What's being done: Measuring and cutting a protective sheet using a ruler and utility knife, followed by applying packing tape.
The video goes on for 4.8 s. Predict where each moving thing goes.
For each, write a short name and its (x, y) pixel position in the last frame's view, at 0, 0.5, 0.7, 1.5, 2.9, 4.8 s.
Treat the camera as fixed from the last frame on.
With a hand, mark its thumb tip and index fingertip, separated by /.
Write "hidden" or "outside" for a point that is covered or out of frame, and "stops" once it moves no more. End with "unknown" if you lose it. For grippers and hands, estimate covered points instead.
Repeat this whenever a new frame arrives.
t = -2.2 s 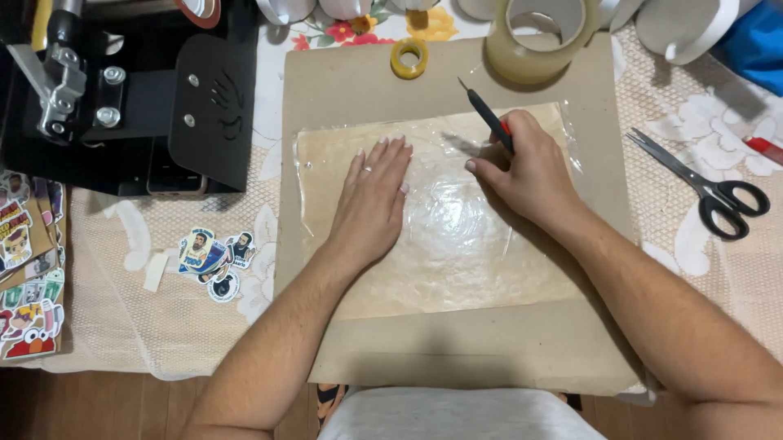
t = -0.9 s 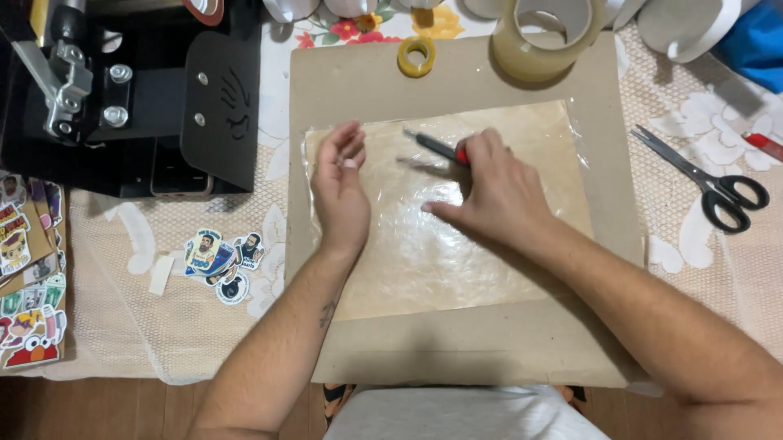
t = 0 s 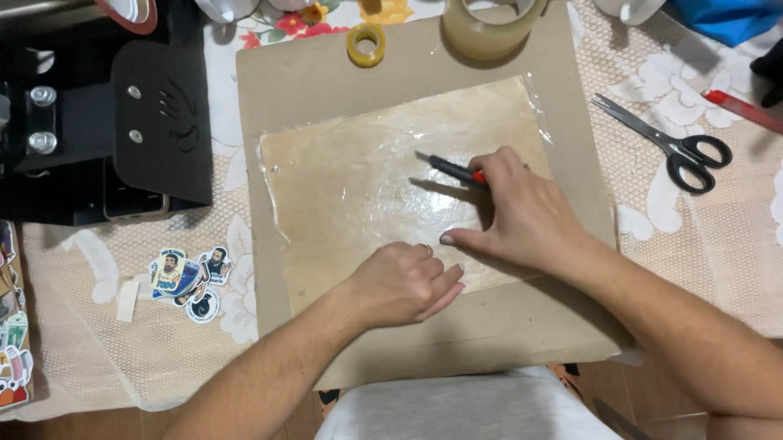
black and red utility knife: (471, 176) (506, 124) (499, 177) (506, 168) (613, 96) hidden
left hand: (461, 282)/(439, 280) (449, 289)/(458, 273) (448, 288)/(459, 274) (451, 290)/(460, 277) (566, 256)/(561, 176) (299, 394)/(283, 331)
right hand: (447, 240)/(476, 172) (481, 179)/(508, 128) (485, 248)/(500, 172) (488, 234)/(503, 162) (585, 114)/(591, 101) unknown

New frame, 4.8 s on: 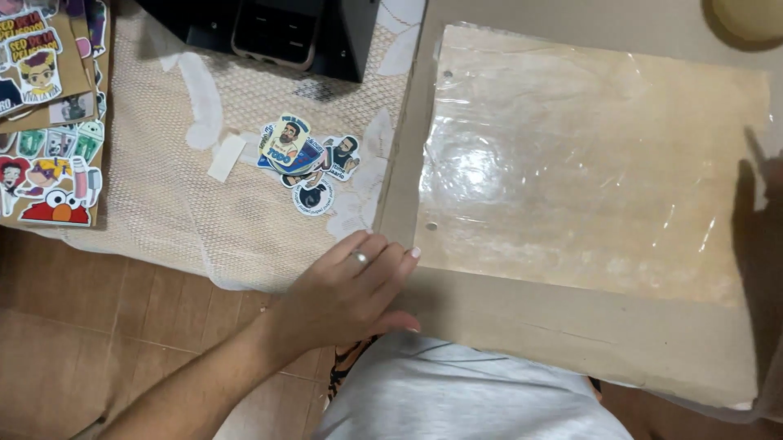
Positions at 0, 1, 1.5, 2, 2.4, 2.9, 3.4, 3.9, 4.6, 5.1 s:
black and red utility knife: hidden (516, 20) (641, 72) (640, 59) (529, 9) outside (484, 66) (645, 54) outside outside
left hand: (425, 329)/(414, 255) (421, 316)/(411, 239) (527, 192)/(523, 82) (501, 150)/(435, 97) (489, 152)/(438, 106) (485, 154)/(440, 100) (482, 150)/(449, 73) (490, 148)/(454, 68) (596, 181)/(616, 88) (693, 185)/(706, 96)

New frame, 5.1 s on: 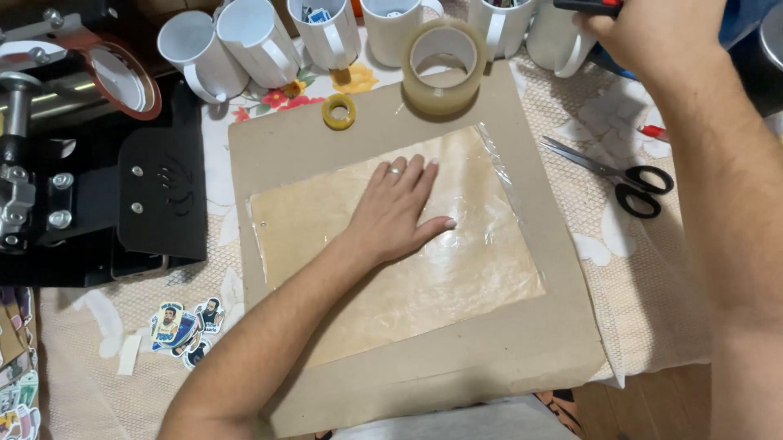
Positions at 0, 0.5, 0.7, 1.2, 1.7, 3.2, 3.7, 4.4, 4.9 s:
black and red utility knife: (632, 46) (649, 81) (657, 96) (725, 397) (633, 245) (636, 153) (636, 162) (741, 240) (744, 257)
glossy brown protective sheet: (394, 244) (394, 244) (394, 244) (394, 244) (398, 245) (406, 225) (361, 212) (284, 190) (261, 245)
long steel ruler: hidden hidden (595, 47) (576, 256) (540, 158) (556, 102) (554, 87) (676, 175) (578, 81)
left hand: (455, 220)/(430, 160) (494, 219)/(490, 158) (498, 223)/(491, 157) (434, 164)/(405, 151) (405, 143)/(379, 147) (438, 120)/(424, 130) unknown

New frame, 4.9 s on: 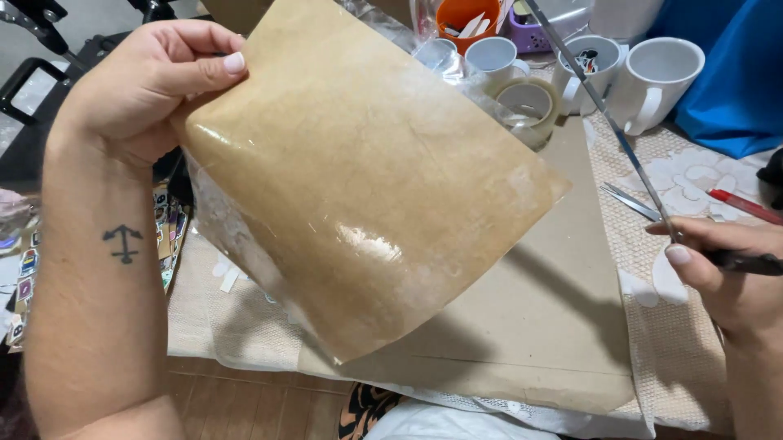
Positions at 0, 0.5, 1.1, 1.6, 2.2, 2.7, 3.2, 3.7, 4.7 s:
black and red utility knife: (741, 262) (716, 305) (696, 339) (718, 280) (670, 248) (596, 199) stops
glossy brown protective sheet: (361, 177) (343, 281) (369, 277) (389, 277) (412, 288) (415, 296) stops
long steel ruler: (593, 95) (581, 154) (497, 202) (501, 195) stops
large roll of clear packing tape: (526, 108) (526, 108) (526, 108) (526, 108) (470, 128) (466, 128) (460, 150) (420, 108) (453, 97)
left hand: (245, 67)/(249, 60) (346, 175)/(341, 175) (381, 194)/(376, 197) (413, 194)/(407, 195) (454, 213)/(456, 190) (413, 160)/(425, 156) (420, 153)/(433, 152) (420, 176)/(457, 151) (462, 212)/(463, 158)
right hand: (670, 246)/(660, 222) (687, 291)/(669, 263) (658, 330)/(671, 344) (694, 265)/(710, 257) (532, 155)/(517, 114) (527, 189)/(516, 173) (527, 212)/(503, 211) (508, 221)/(496, 219) (514, 216)/(501, 217)

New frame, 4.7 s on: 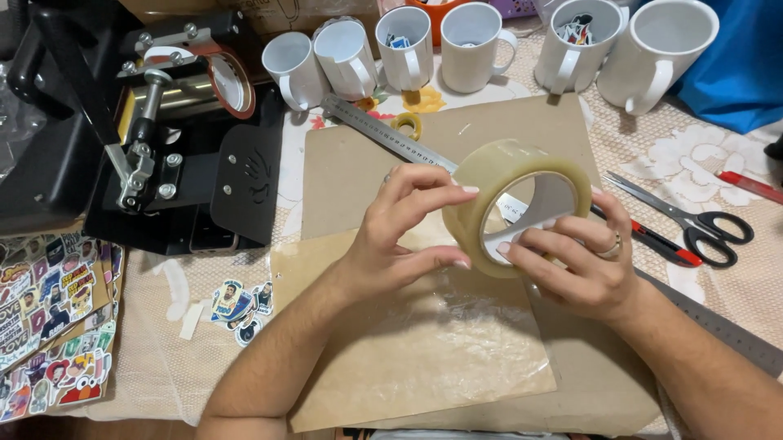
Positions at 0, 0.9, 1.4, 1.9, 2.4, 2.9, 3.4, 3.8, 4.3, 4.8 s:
large roll of clear packing tape: (520, 208) (522, 213) (519, 193) (513, 194) (520, 192) (514, 195) (520, 193) (514, 197) (508, 218) (500, 230)
left hand: (470, 257)/(467, 191) (476, 267)/(468, 214) (444, 214)/(446, 207) (437, 208)/(444, 206) (446, 211)/(451, 195) (438, 210)/(443, 211) (445, 208)/(450, 206) (442, 212)/(442, 212) (458, 233)/(473, 191) (443, 231)/(457, 225)
right hand: (527, 247)/(511, 246) (528, 253)/(512, 251) (513, 240)/(499, 228) (509, 239)/(497, 228) (511, 236)/(501, 229) (510, 238)/(497, 230) (513, 234)/(502, 228) (513, 239)/(498, 232) (526, 266)/(507, 254) (524, 272)/(506, 266)

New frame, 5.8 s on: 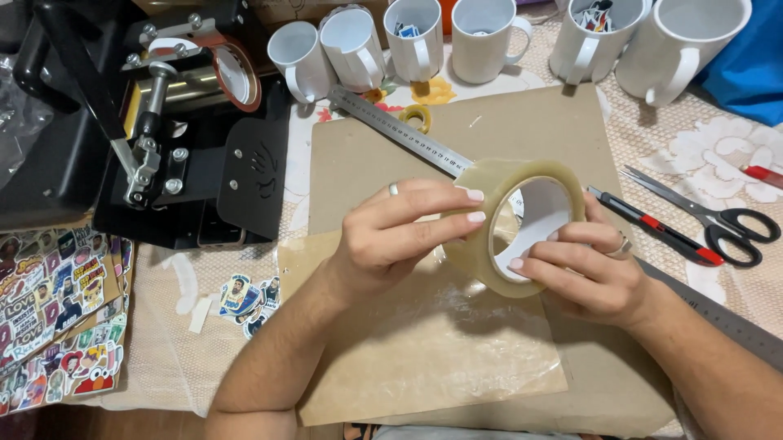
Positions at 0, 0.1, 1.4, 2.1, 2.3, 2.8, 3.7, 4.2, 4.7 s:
large roll of clear packing tape: (516, 227) (514, 228) (496, 219) (489, 215) (489, 215) (490, 214) (495, 208) (496, 209) (521, 222)
left hand: (452, 227)/(479, 218) (442, 227)/(467, 226) (531, 288)/(474, 191) (507, 253)/(482, 207) (508, 251)/(483, 208) (516, 259)/(477, 205) (520, 227)/(522, 235) (508, 259)/(483, 192) (466, 211)/(489, 175)
right hand: (538, 268)/(521, 261) (534, 267)/(519, 263) (528, 282)/(577, 247) (532, 267)/(560, 246) (527, 266)/(563, 245) (536, 280)/(571, 246) (565, 240)/(568, 245) (555, 280)/(575, 252) (516, 291)/(522, 258)

